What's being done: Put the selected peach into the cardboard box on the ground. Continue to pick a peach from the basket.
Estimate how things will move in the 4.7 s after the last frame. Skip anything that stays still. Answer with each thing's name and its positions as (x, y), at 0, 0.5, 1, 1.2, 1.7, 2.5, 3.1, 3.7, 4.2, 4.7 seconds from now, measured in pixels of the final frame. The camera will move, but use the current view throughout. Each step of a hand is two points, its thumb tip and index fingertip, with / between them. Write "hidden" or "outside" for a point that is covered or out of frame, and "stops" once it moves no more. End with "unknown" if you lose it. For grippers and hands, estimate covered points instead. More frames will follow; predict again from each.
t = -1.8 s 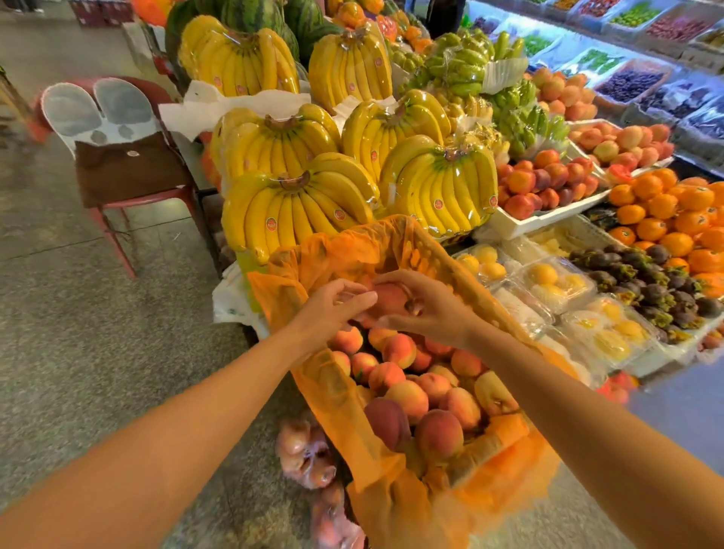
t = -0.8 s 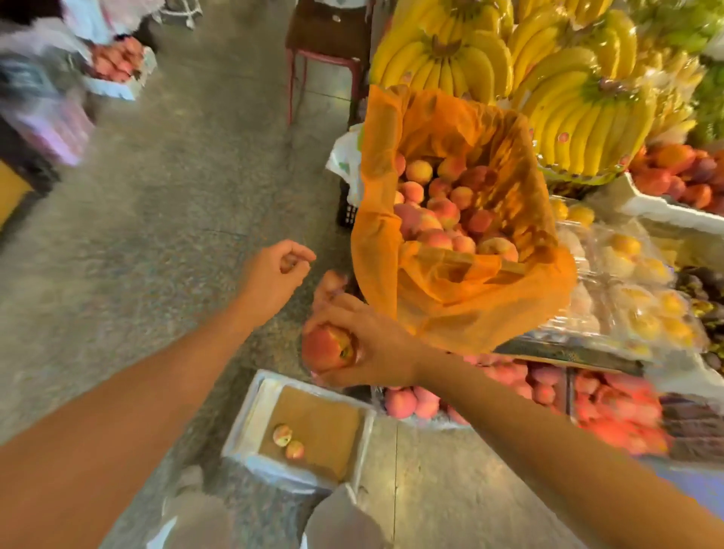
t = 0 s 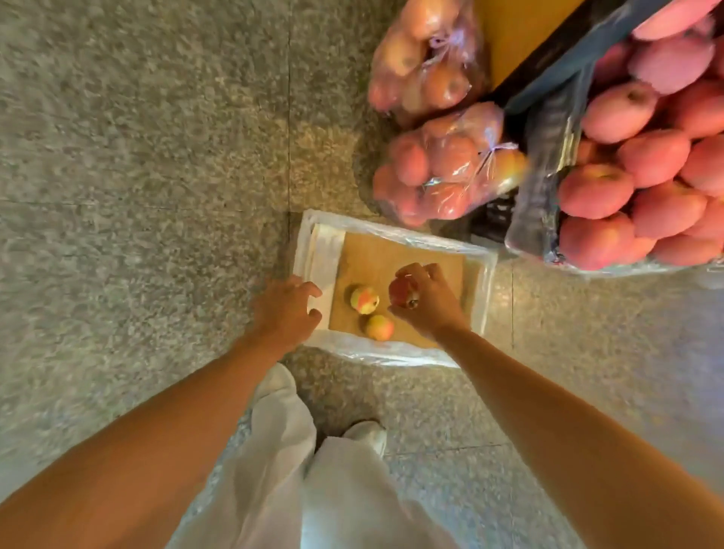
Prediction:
dark red peach: (404, 291) (389, 304) (393, 302) (401, 308) (401, 308) hidden hidden hidden hidden hidden
left hand: (315, 310)/(319, 294) (318, 319)/(318, 302) (328, 310)/(329, 297) (350, 300)/(355, 288) unknown
right hand: (389, 313)/(399, 277) (383, 314)/(388, 296) (388, 310)/(393, 290) (399, 292)/(397, 278) unknown

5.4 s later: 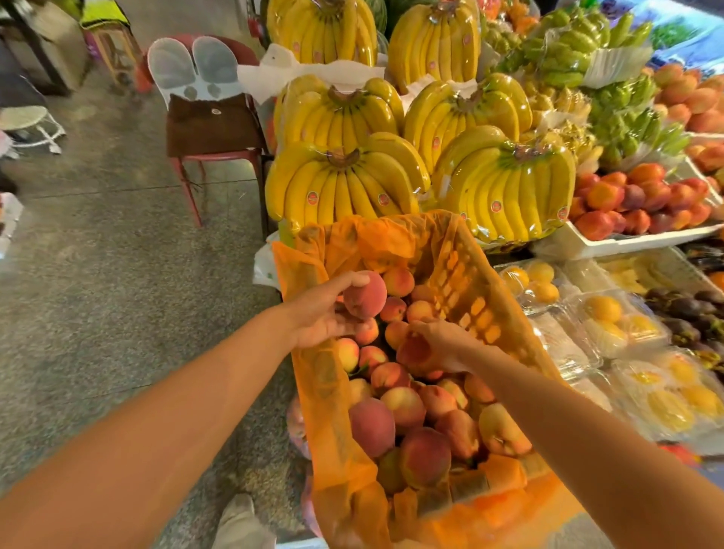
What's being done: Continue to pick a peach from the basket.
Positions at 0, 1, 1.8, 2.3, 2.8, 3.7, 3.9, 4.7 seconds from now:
pink-orange peach: (364, 295) (365, 379) (360, 385) stops
red peach: (416, 352) (428, 370) stops
yellow-pink peach: (364, 331) (364, 331) (364, 331) (366, 332) (371, 328) (404, 287) (408, 289) (422, 287)
red-orange peach: (420, 312) (420, 312) (420, 312) (418, 313) (418, 313) (452, 293) (456, 305) (471, 305)
left hand: (369, 281)/(375, 283) (366, 390)/(370, 353) (378, 309)/(381, 303) (372, 329)/(370, 316) (380, 335)/(380, 318) (416, 274)/(416, 273) (420, 278)/(422, 271) (427, 272)/(430, 276)
right hand: (413, 362)/(405, 319) (413, 359)/(409, 336) (417, 321)/(414, 307) (414, 326)/(408, 300) (415, 327)/(410, 297) (463, 279)/(456, 271) (468, 298)/(443, 286) (495, 288)/(454, 304)

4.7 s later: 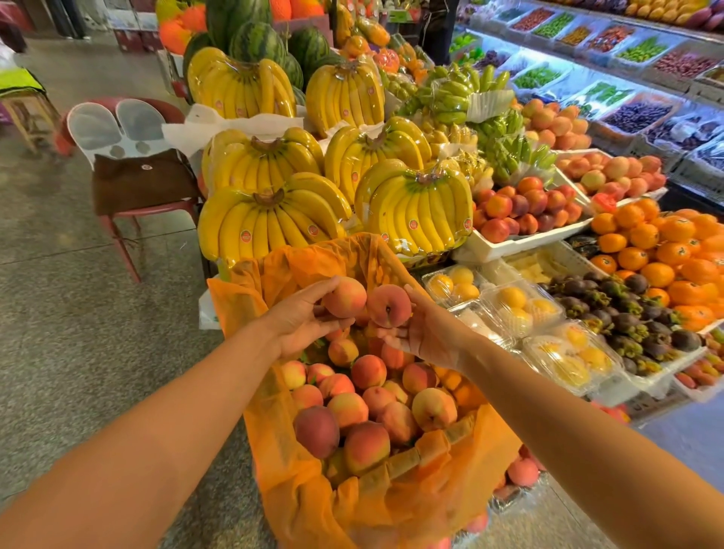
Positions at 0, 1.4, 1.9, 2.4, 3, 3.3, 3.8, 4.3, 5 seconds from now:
yellow-pink peach: (344, 297) (323, 347) (331, 349) (348, 340) (313, 361) (300, 373) stops
red-orange peach: (388, 306) (392, 368) (404, 377) (393, 371) stops
yellow blushed peach: (305, 318) (305, 318) (305, 318) (305, 318) (305, 318) (305, 318) (305, 319) (307, 330) (317, 301)
left hand: (343, 282)/(350, 286) (342, 347)/(333, 327) (343, 349)/(339, 331) (360, 338)/(351, 330) (273, 314)/(268, 293) (265, 302)/(266, 292) (255, 290)/(253, 275) (255, 289)/(252, 277) (331, 316)/(321, 275)
right hand: (402, 288)/(373, 307) (392, 384)/(379, 354) (394, 382)/(381, 360) (349, 356)/(339, 322) (316, 376)/(310, 346) (302, 367)/(297, 357) (305, 322)/(305, 304) (298, 332)/(304, 309) (317, 290)/(318, 294)

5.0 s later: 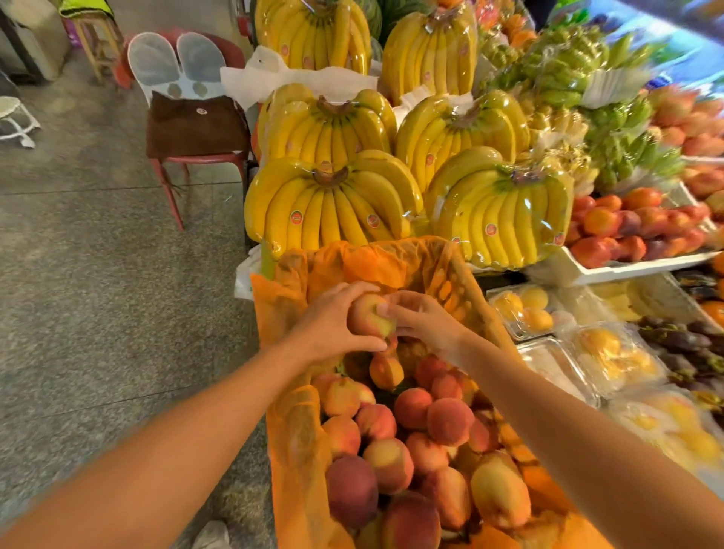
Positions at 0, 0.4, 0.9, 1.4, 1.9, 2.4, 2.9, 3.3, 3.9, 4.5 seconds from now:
yellow blushed peach: (370, 317) (358, 296) (351, 302) (353, 303) (357, 300) (371, 324) (375, 357) (326, 314) (361, 320) (362, 357)
small yellow-red peach: (386, 370) (386, 370) (391, 378) (388, 359) (412, 328) (439, 353) (439, 365) (394, 369) (386, 383) (385, 375)
left hand: (388, 348)/(381, 289) (360, 296)/(369, 293) (342, 293)/(356, 290) (341, 293)/(352, 291) (348, 272)/(359, 282) (372, 332)/(378, 305) (386, 366)/(383, 328) (338, 313)/(315, 308) (376, 338)/(353, 295) (365, 363)/(353, 346)
right hand: (375, 311)/(374, 312) (389, 356)/(381, 342) (387, 369)/(379, 353) (388, 361)/(386, 336) (431, 311)/(401, 314) (464, 367)/(428, 312) (447, 363)/(432, 337) (396, 369)/(394, 344) (390, 375)/(390, 360) (457, 327)/(454, 310)

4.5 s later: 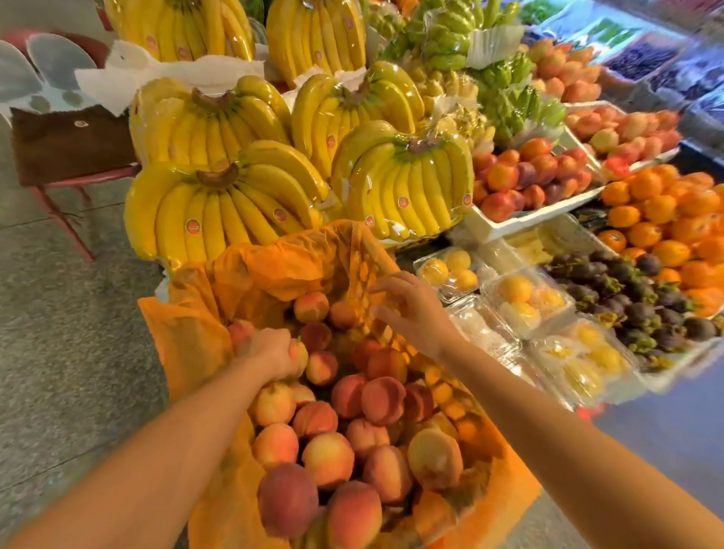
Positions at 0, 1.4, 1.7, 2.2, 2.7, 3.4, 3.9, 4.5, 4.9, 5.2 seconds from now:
yellow-green and red peach: (311, 307) (313, 305) (320, 305) (324, 310) (311, 311) (314, 377) stops
small red peach: (316, 336) (316, 336) (316, 336) (316, 336) (316, 336) (316, 336) (320, 337) (324, 304) (320, 314) (335, 340)
left hand: (296, 364)/(282, 349) (319, 313)/(289, 311) (334, 309)/(303, 299) (309, 296)/(334, 309) (321, 287)/(317, 299) (342, 382)/(325, 356) (330, 345)/(317, 319) (315, 289)/(339, 303) (329, 303)/(334, 298) (349, 348)/(339, 324)
right hand: (373, 308)/(368, 291) (368, 286)/(368, 265) (366, 289)/(366, 269) (366, 304)/(369, 271) (368, 301)/(376, 257) (370, 301)/(377, 258) (370, 302)/(376, 262) (373, 297)/(376, 262) stops

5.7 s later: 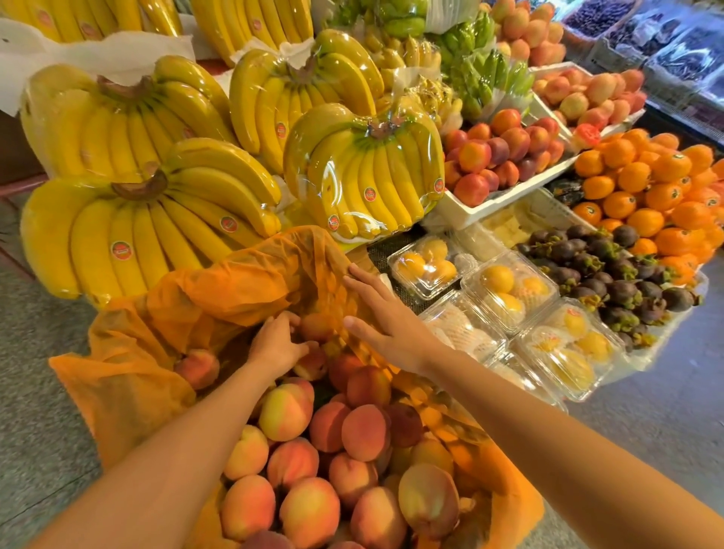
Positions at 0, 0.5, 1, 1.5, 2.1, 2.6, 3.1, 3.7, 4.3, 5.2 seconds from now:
red and cream peach: (316, 326) (317, 329) (295, 328) (289, 347) (322, 376) (325, 384) stops
small pink peach: (197, 368) (197, 368) (197, 368) (197, 368) (197, 368) (197, 368) (197, 368) (204, 367) (211, 366) (262, 415)
left hand: (319, 343)/(298, 322) (331, 329)/(313, 311) (285, 312)/(307, 318) (300, 344)/(300, 321) (327, 382)/(316, 352) (318, 363)/(313, 349) (113, 369)/(116, 334) (131, 372)/(102, 331) (129, 370)/(102, 331) (171, 400)/(105, 352)
right hand: (345, 315)/(343, 275) (346, 317)/(345, 277) (344, 316)/(343, 277) (343, 317)/(342, 277) (345, 314)/(343, 277) (346, 312)/(342, 278) (205, 385)/(205, 359) (194, 382)/(197, 352) (200, 384)/(213, 355) (258, 446)/(251, 392)

